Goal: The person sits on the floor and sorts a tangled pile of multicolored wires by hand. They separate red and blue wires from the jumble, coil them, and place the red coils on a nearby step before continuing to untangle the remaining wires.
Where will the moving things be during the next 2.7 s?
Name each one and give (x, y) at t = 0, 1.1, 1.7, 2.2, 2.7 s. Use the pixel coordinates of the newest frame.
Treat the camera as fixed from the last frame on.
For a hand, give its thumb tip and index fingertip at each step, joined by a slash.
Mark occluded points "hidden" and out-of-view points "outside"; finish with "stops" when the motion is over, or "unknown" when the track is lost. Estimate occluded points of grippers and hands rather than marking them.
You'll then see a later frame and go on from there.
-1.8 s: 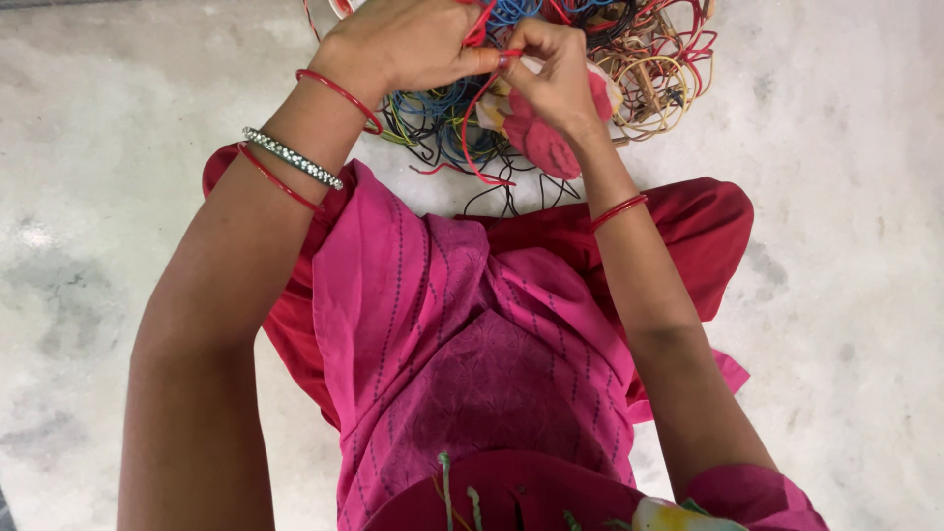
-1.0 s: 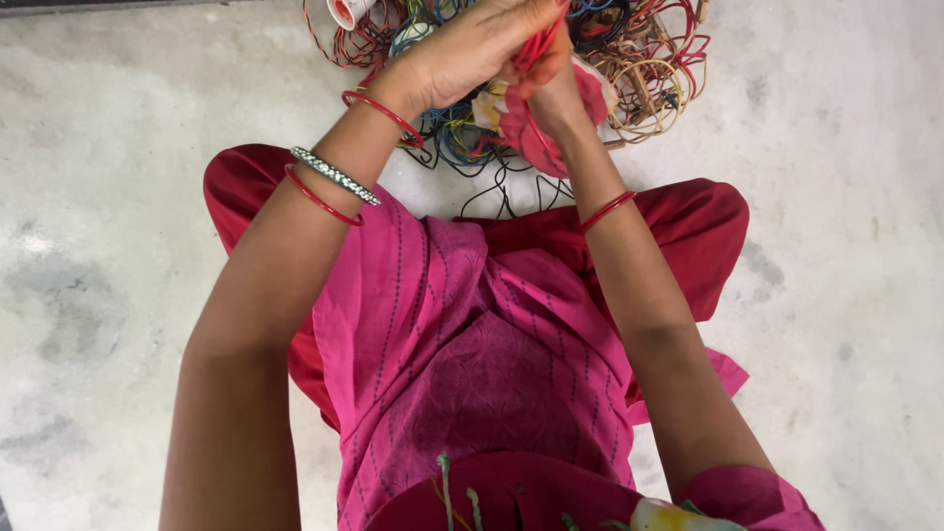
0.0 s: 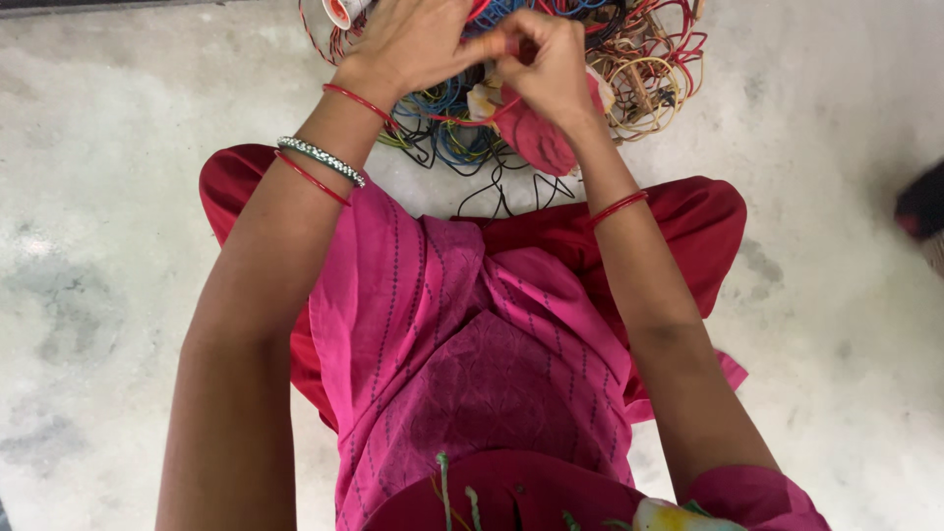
red wire coil: (481, 12) (511, 36) (513, 41) (506, 50) (528, 45)
left hand: (505, 49)/(468, 9) outside/(486, 61) outside/(470, 42) outside/(507, 25) (485, 56)/(499, 50)
right hand: (507, 54)/(502, 40) (561, 26)/(525, 10) (532, 3)/(520, 2) outside/(527, 11) outside/(595, 18)

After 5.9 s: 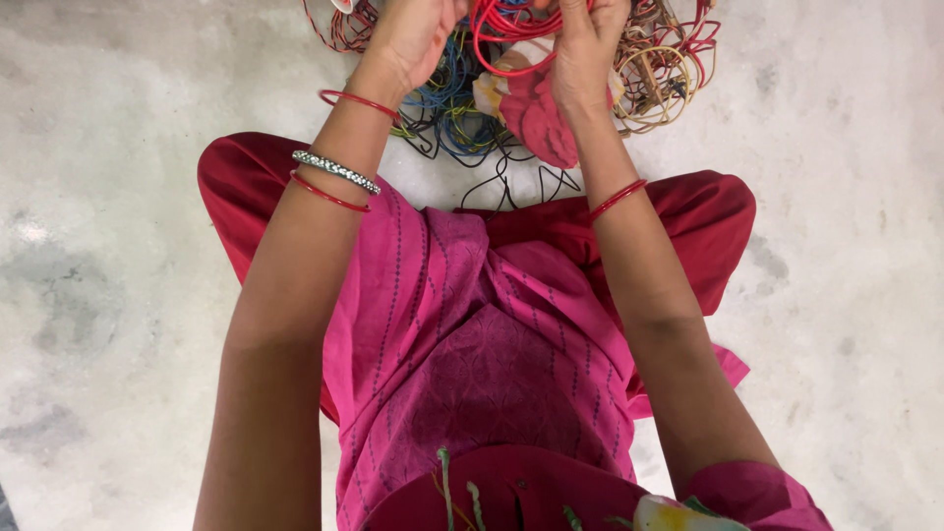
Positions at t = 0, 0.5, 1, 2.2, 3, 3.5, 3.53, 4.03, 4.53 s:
red wire coil: (515, 24) (497, 21) (522, 23) (526, 31) (525, 34) (518, 31) (519, 31) (510, 36) (519, 42)
right hand: outside/(555, 1) outside/(538, 16) outside/(582, 18) outside/(582, 20) outside/(580, 15) outside/(581, 23) outside/(578, 24) outside/(562, 18) outside/(572, 19)

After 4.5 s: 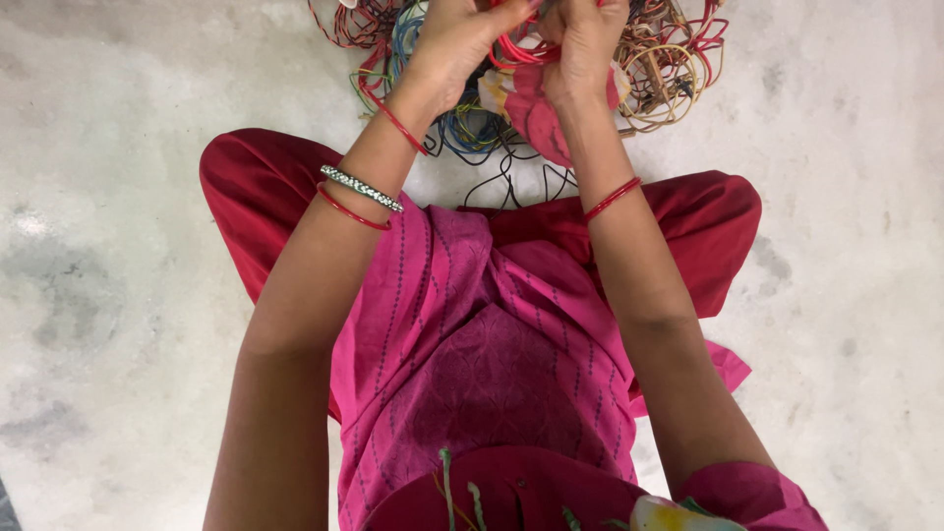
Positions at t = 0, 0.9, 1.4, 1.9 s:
right hand: outside/(575, 18) outside outside outside

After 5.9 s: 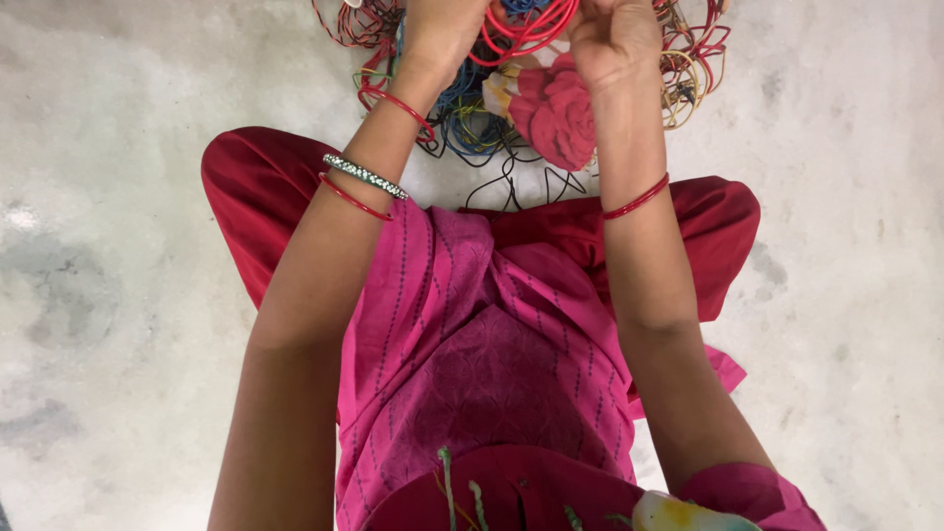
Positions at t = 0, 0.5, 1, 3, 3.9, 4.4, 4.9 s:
red wire coil: (524, 22) (526, 20) (531, 25) outside hidden hidden hidden
left hand: outside/(491, 9) outside/(495, 6) outside outside unknown

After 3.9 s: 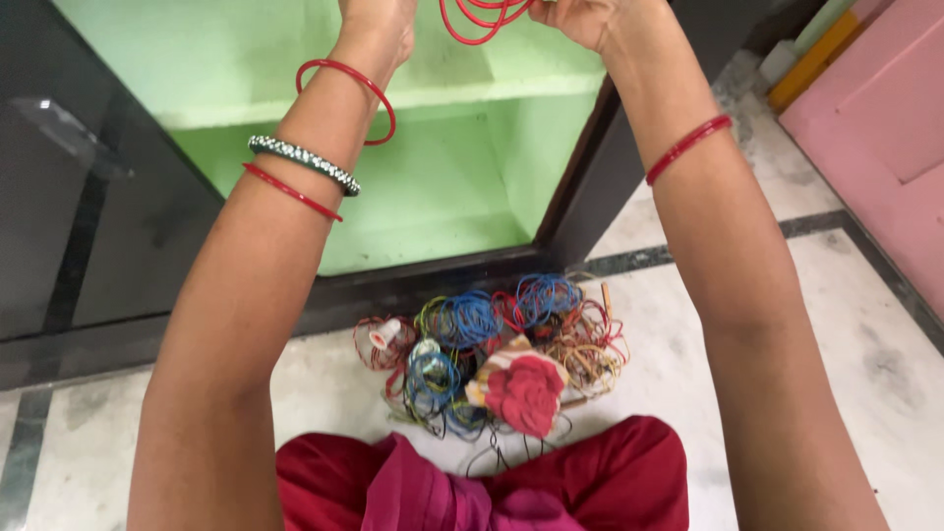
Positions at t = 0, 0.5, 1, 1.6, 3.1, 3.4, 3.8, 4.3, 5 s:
blue wire coil: (470, 319) (470, 319) (470, 319) (470, 319) (470, 319) (470, 319) (470, 319) (470, 319) (468, 264)

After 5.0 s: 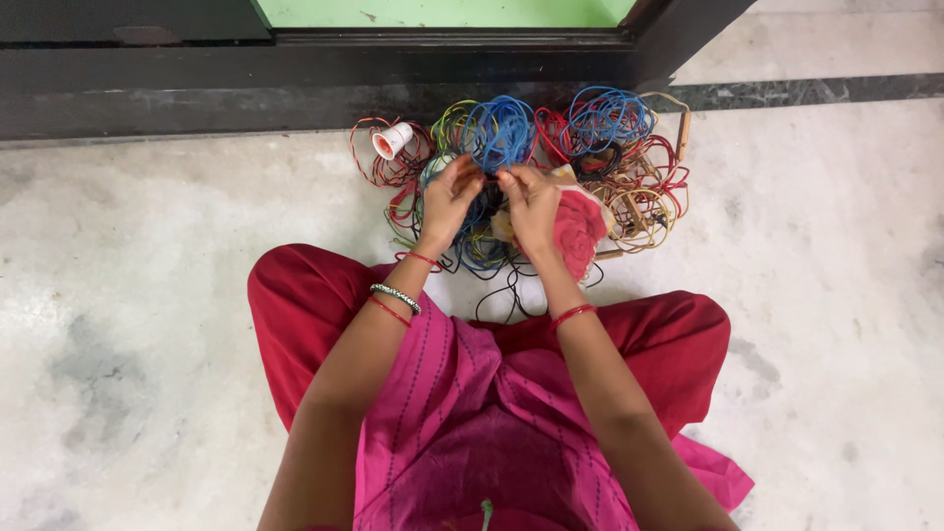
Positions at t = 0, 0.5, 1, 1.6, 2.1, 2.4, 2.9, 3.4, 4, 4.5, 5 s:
blue wire coil: (499, 140) (469, 156) (455, 194) (449, 189) (441, 202) (441, 202) (455, 215) (448, 214) (441, 216) (450, 205) (446, 204)
left hand: (477, 184)/(476, 160) (406, 176)/(410, 176) (408, 192)/(404, 194) (424, 203)/(421, 205) (401, 192)/(400, 198) (401, 193)/(399, 196) (447, 216)/(451, 203) (429, 204)/(429, 200) (437, 213)/(434, 209) (405, 197)/(410, 199) (411, 194)/(413, 191)
right hand: (504, 174)/(505, 172) (563, 174)/(553, 185) (584, 184)/(575, 194) (467, 223)/(461, 210) (465, 219)/(476, 217) (510, 209)/(518, 217) (505, 222)/(517, 229) (500, 210)/(508, 223) (462, 231)/(467, 223) (519, 195)/(519, 198) (529, 186)/(518, 189)

